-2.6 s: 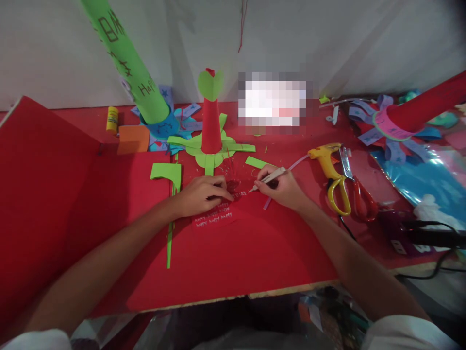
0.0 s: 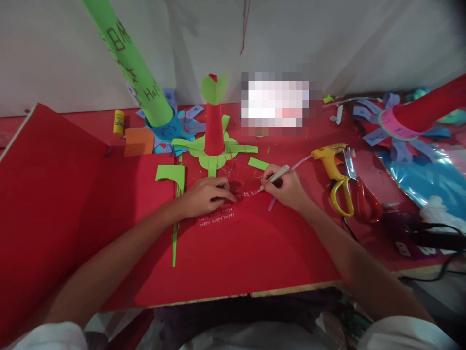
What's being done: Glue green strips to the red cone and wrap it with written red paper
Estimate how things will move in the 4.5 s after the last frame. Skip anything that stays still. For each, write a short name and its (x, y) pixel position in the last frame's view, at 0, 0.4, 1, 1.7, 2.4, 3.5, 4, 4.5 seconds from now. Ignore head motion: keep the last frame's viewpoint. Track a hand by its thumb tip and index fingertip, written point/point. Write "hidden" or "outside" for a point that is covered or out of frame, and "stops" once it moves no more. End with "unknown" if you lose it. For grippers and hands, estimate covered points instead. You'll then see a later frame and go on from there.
white pen: (275, 177) (277, 175) (277, 175) (278, 175) (280, 174) (278, 175) (279, 175) (270, 187)
right hand: (262, 181)/(266, 184) (265, 179)/(268, 182) (266, 179)/(268, 182) (267, 181)/(269, 183) (269, 180)/(271, 182) (269, 179)/(272, 184) (270, 180)/(272, 184) (254, 187)/(261, 197)

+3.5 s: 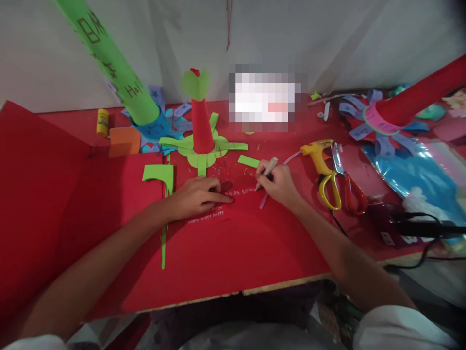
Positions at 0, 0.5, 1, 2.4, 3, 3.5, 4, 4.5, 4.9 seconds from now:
white pen: (267, 172) (268, 172) (258, 185) (245, 198) (251, 188) (258, 182) (256, 185) (256, 187) (251, 195)
yellow glue gun with long glue stick: (316, 153) (316, 153) (304, 154) (308, 153) (312, 154) stops
left hand: (218, 199)/(231, 202) (216, 198)/(227, 200) (217, 198)/(222, 204) stops
right hand: (258, 177)/(261, 181) (259, 177)/(261, 181) (242, 185)/(250, 195) (246, 205)/(235, 203) (243, 192)/(236, 188) (246, 182)/(238, 171) (244, 185)/(238, 177) (246, 186)/(237, 194) (237, 201)/(239, 198)

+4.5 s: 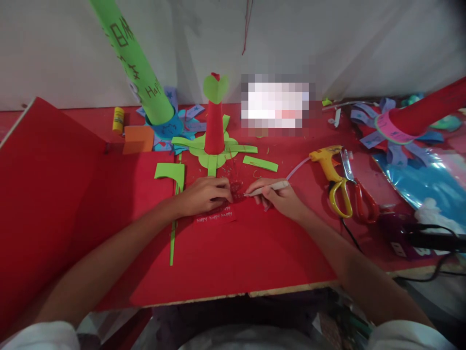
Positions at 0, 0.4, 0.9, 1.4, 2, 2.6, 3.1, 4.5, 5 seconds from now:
white pen: (267, 189) (261, 197) (258, 200) (259, 198) (262, 199) (263, 197) (263, 197) (266, 191) (266, 192)
right hand: (257, 188)/(247, 195) (247, 202)/(249, 199) (245, 205)/(247, 203) (247, 205)/(249, 202) (249, 204)/(251, 203) (251, 201)/(253, 201) (251, 203)/(252, 202) (254, 196)/(258, 198) (254, 196)/(258, 198)

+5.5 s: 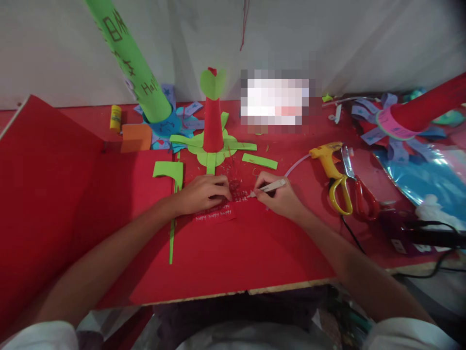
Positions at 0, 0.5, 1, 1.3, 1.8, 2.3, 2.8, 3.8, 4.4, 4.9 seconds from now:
white pen: (268, 188) (268, 189) (268, 189) (273, 185) (274, 181) (272, 183) (272, 183) (274, 181) (276, 180) (276, 178)
right hand: (255, 192)/(259, 195) (256, 193)/(260, 196) (256, 193)/(261, 197) (262, 190)/(266, 195) (259, 182)/(265, 189) (257, 184)/(262, 191) (257, 185)/(263, 192) (261, 182)/(267, 190) (263, 179)/(270, 187) (262, 175)/(269, 184)

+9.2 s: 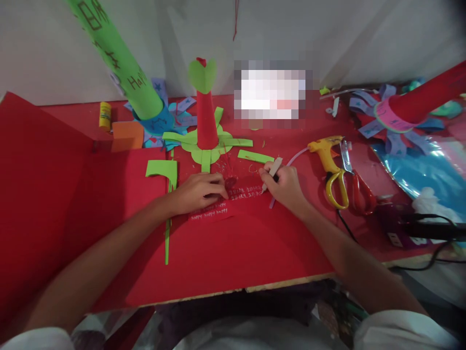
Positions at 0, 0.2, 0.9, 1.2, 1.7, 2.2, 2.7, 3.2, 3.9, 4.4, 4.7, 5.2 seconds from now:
white pen: (272, 174) (273, 173) (270, 176) (271, 175) (276, 180) (262, 189) (254, 192) (252, 194) (253, 195) (254, 194) (257, 191) (257, 191)
right hand: (261, 170)/(269, 183) (261, 169)/(270, 182) (259, 171)/(269, 183) (260, 170)/(269, 183) (257, 175)/(267, 188) (246, 190)/(244, 195) (238, 199)/(244, 198) (238, 202)/(244, 200) (240, 202)/(245, 201) (241, 201)/(248, 201) (241, 197)/(249, 198) (242, 196)/(249, 198)

